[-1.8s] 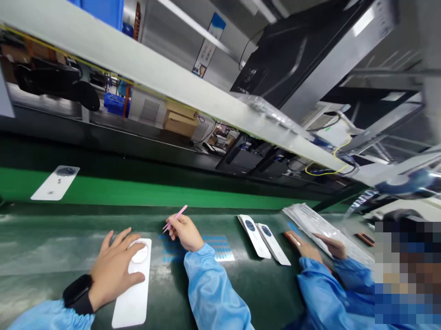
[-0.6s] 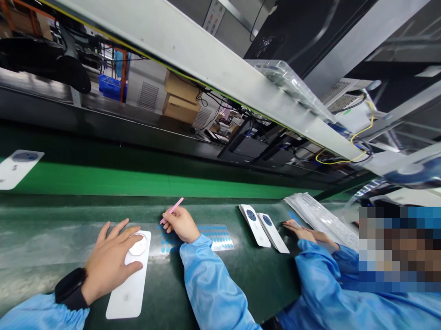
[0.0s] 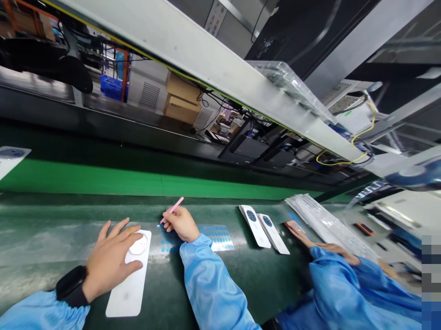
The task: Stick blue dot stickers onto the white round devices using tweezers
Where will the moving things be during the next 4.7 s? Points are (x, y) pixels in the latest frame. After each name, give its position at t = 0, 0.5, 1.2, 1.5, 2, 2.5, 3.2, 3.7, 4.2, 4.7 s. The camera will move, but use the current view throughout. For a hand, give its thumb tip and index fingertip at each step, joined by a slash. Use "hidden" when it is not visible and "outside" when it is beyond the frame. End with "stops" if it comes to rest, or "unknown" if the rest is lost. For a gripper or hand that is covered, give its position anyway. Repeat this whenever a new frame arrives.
pink tweezers: (172, 211) (173, 212) (164, 221) (166, 221) (164, 222) (163, 221) (162, 220) (147, 216) (144, 218) (142, 219)
blue dot sticker: hidden (156, 229) (144, 236) (145, 238) (144, 239) (145, 239) (146, 241) (145, 242) (141, 246) hidden
left hand: (133, 260)/(143, 239) (132, 260)/(142, 237) (135, 260)/(142, 237) (135, 260)/(142, 237) (135, 260)/(142, 238) (136, 260)/(142, 238) (135, 261)/(143, 238) (135, 261)/(143, 237) (139, 249)/(141, 242) (134, 244)/(136, 250)
right hand: (156, 212)/(164, 217) (159, 214)/(164, 220) (146, 225)/(156, 226) (148, 227)/(157, 227) (147, 228)/(155, 228) (145, 225)/(155, 228) (144, 224)/(154, 228) (135, 228)/(143, 231) (131, 231)/(140, 232) (128, 233)/(138, 233)

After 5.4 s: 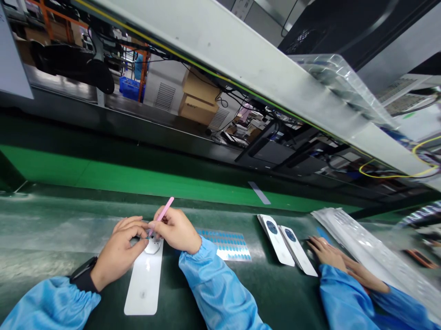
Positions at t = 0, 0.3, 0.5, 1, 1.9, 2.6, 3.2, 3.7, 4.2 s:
pink tweezers: (161, 215) (161, 218) (165, 214) (170, 220) stops
blue dot sticker: hidden hidden (149, 236) (155, 244) stops
left hand: (145, 239)/(143, 244) (144, 239)/(145, 240) (141, 244)/(146, 236) (142, 257)/(150, 242) (143, 254)/(149, 241) (143, 254)/(149, 242) (145, 254)/(152, 247) (146, 254)/(151, 252) (146, 254)/(152, 252)
right hand: (139, 225)/(153, 225) (141, 227)/(153, 228) (147, 222)/(157, 224) (152, 226)/(161, 230) stops

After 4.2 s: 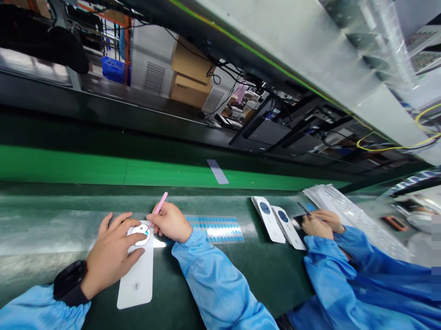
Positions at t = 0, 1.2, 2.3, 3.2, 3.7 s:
left hand: (137, 245)/(144, 242) (134, 242)/(145, 237) (137, 243)/(144, 238) (137, 243)/(144, 238) (136, 244)/(135, 241)
right hand: (145, 218)/(150, 220) (143, 209)/(152, 213) (141, 220)/(148, 220) (142, 220)/(148, 221) (139, 224)/(147, 223)

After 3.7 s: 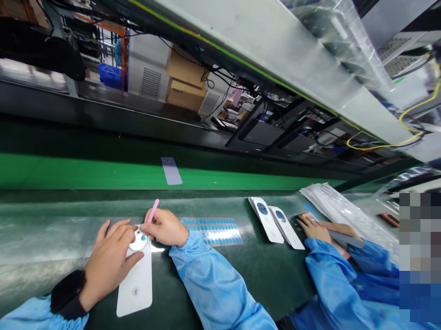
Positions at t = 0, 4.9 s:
pink tweezers: (151, 216) (190, 192)
white phone back cover: (135, 270) outside
right hand: (136, 229)/(144, 228) (179, 194)/(182, 194)

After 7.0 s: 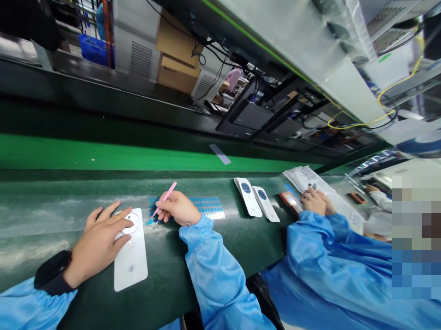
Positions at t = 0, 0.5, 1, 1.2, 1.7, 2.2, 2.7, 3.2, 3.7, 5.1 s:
pink tweezers: (163, 201) (158, 204) (153, 207) (153, 206) (153, 205) (153, 205) (152, 207) (152, 205) (153, 205) (155, 203)
white phone back cover: (131, 248) (127, 255) (126, 256) (127, 254) (127, 256) (126, 256) (128, 256) (135, 255) (139, 255) (153, 254)
blue dot sticker: (150, 222) (143, 226) (140, 231) stops
left hand: (126, 233)/(131, 229) (126, 241)/(127, 233) (126, 246)/(131, 236) (126, 245)/(131, 237) (125, 245)/(131, 239) (126, 245)/(131, 238) (127, 246)/(132, 239) (128, 244)/(138, 237) stops
right hand: (147, 204)/(157, 208) (139, 208)/(149, 213) (134, 212)/(146, 216) (135, 213)/(145, 217) (140, 214)/(145, 216) (140, 213)/(145, 217) (140, 214)/(145, 217) (138, 213)/(143, 216) (137, 213)/(144, 214) (135, 210)/(148, 209)

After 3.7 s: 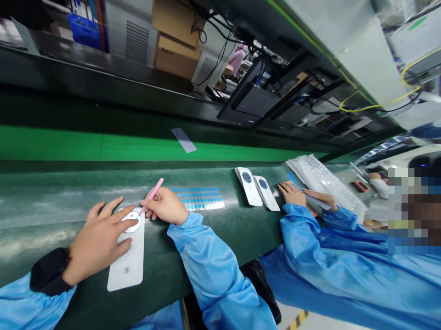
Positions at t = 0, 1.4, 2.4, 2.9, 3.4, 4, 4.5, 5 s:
pink tweezers: (151, 196) (153, 195) (157, 188) (153, 184) (151, 185) (154, 185) (152, 183) (153, 180)
white phone back cover: (127, 247) (140, 247) (157, 256) (135, 173) (98, 119) stops
white phone back cover: (183, 140) (183, 140) (183, 140) (183, 140) (183, 140) (160, 124) (165, 148) (173, 196)
blue dot sticker: (137, 221) (136, 222) (133, 218) (90, 153) hidden hidden hidden hidden
left hand: (124, 234)/(136, 227) (125, 235)/(134, 227) (127, 240)/(135, 222) (101, 183)/(102, 176) (121, 145)/(117, 137) (132, 139)/(127, 134) unknown
right hand: (134, 205)/(142, 206) (132, 201)/(145, 200) (138, 188)/(150, 192) (137, 187)/(146, 190) (138, 188)/(146, 192) (129, 180)/(148, 192) (130, 183)/(146, 191) (139, 181)/(147, 189)

